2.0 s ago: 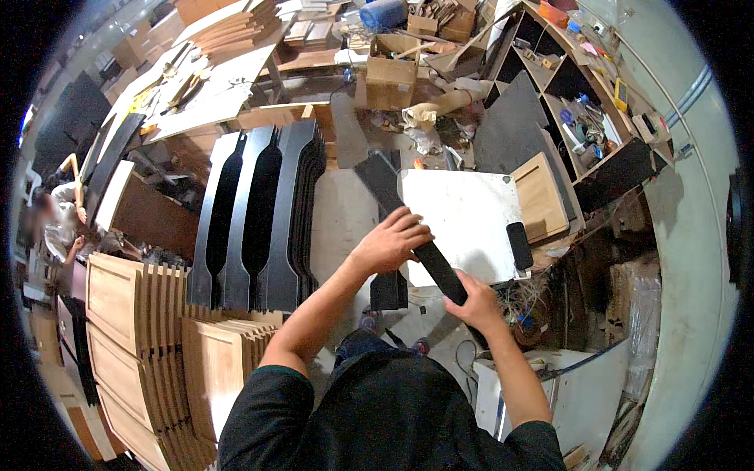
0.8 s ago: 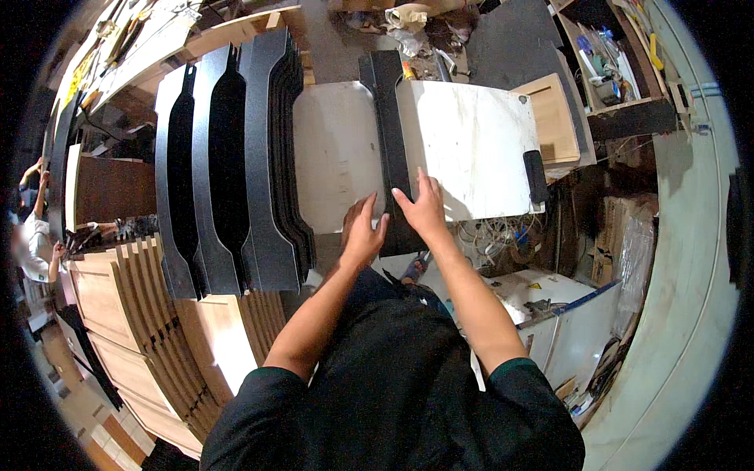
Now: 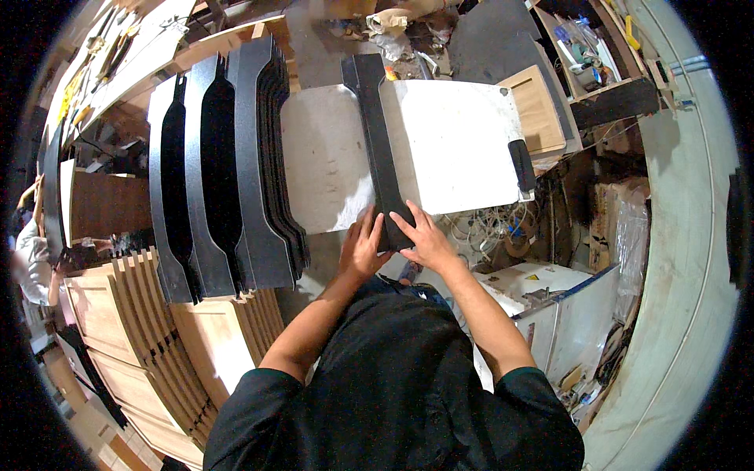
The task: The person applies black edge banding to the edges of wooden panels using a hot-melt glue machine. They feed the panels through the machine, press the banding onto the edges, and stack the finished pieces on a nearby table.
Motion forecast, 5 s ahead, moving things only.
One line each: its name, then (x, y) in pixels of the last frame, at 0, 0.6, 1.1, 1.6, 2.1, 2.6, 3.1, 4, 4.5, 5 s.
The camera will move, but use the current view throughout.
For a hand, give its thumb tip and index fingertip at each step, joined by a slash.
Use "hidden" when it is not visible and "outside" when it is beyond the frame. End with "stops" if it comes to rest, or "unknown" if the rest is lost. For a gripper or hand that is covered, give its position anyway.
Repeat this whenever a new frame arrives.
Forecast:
left hand: (389, 251)/(379, 213) (388, 253)/(377, 213) (452, 293)/(464, 265) (520, 355)/(540, 341) (564, 347)/(576, 335) (580, 331)/(589, 316) stops
right hand: (404, 250)/(392, 212) (401, 251)/(394, 213) (454, 321)/(467, 305) (516, 402)/(527, 399) (560, 424)/(566, 420) (565, 416)/(563, 417) (564, 416)/(560, 416) (560, 417)/(559, 416) (568, 421)/(569, 417) (567, 423)/(568, 418)

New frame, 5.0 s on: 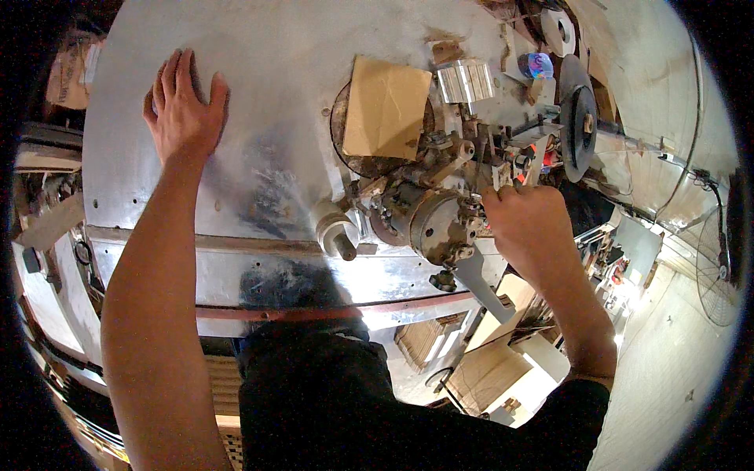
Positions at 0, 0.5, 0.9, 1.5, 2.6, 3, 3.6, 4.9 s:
black contoured wooden panel: (483, 288) (483, 288) (483, 288) (483, 288) (483, 288) (483, 288) (483, 288) (415, 325)
left hand: (216, 74)/(186, 47) (216, 74)/(185, 47) (214, 74)/(185, 47) (213, 75)/(188, 48) (203, 78)/(184, 52) (204, 72)/(187, 49) (203, 72)/(186, 49) (237, 167)/(226, 130)
right hand: (506, 219)/(499, 202) (486, 224)/(484, 217) (502, 218)/(491, 195) (499, 206)/(488, 191) (521, 199)/(530, 178) (562, 241)/(579, 243) (555, 238)/(574, 233) (404, 316)/(416, 296)

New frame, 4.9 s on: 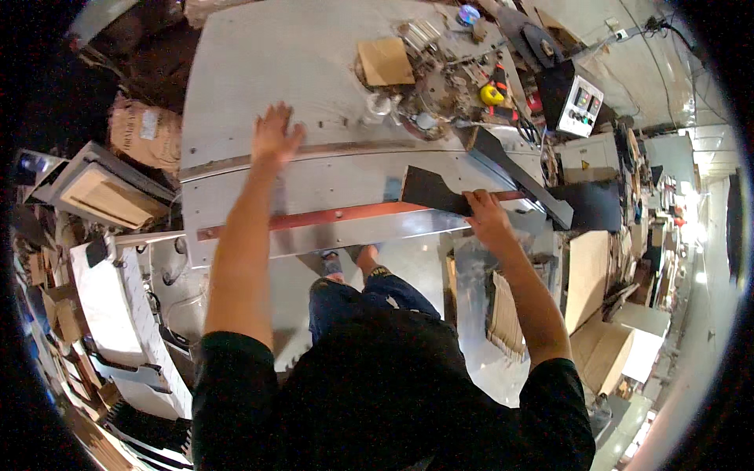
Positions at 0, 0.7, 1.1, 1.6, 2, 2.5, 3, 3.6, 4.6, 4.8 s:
black contoured wooden panel: (474, 206) (417, 205) (419, 206) (424, 206) (444, 205) (461, 206) (464, 201) (459, 197) (462, 186) (465, 186)
left hand: (297, 127)/(284, 108) (305, 197)/(294, 174) (300, 197)/(293, 177) (295, 198)/(291, 181) (357, 176)/(334, 152) (374, 184)/(355, 162) (378, 183)/(361, 160) (379, 181)/(358, 160) (400, 173)/(378, 144) (396, 170)/(375, 143)
right hand: (465, 218)/(465, 191) (396, 199)/(405, 173) (395, 204)/(404, 176) (392, 209)/(401, 180) (408, 206)/(415, 180) (428, 214)/(435, 190) (435, 212)/(440, 189) (428, 205)/(435, 182) (429, 191)/(438, 170) (429, 187)/(437, 166)

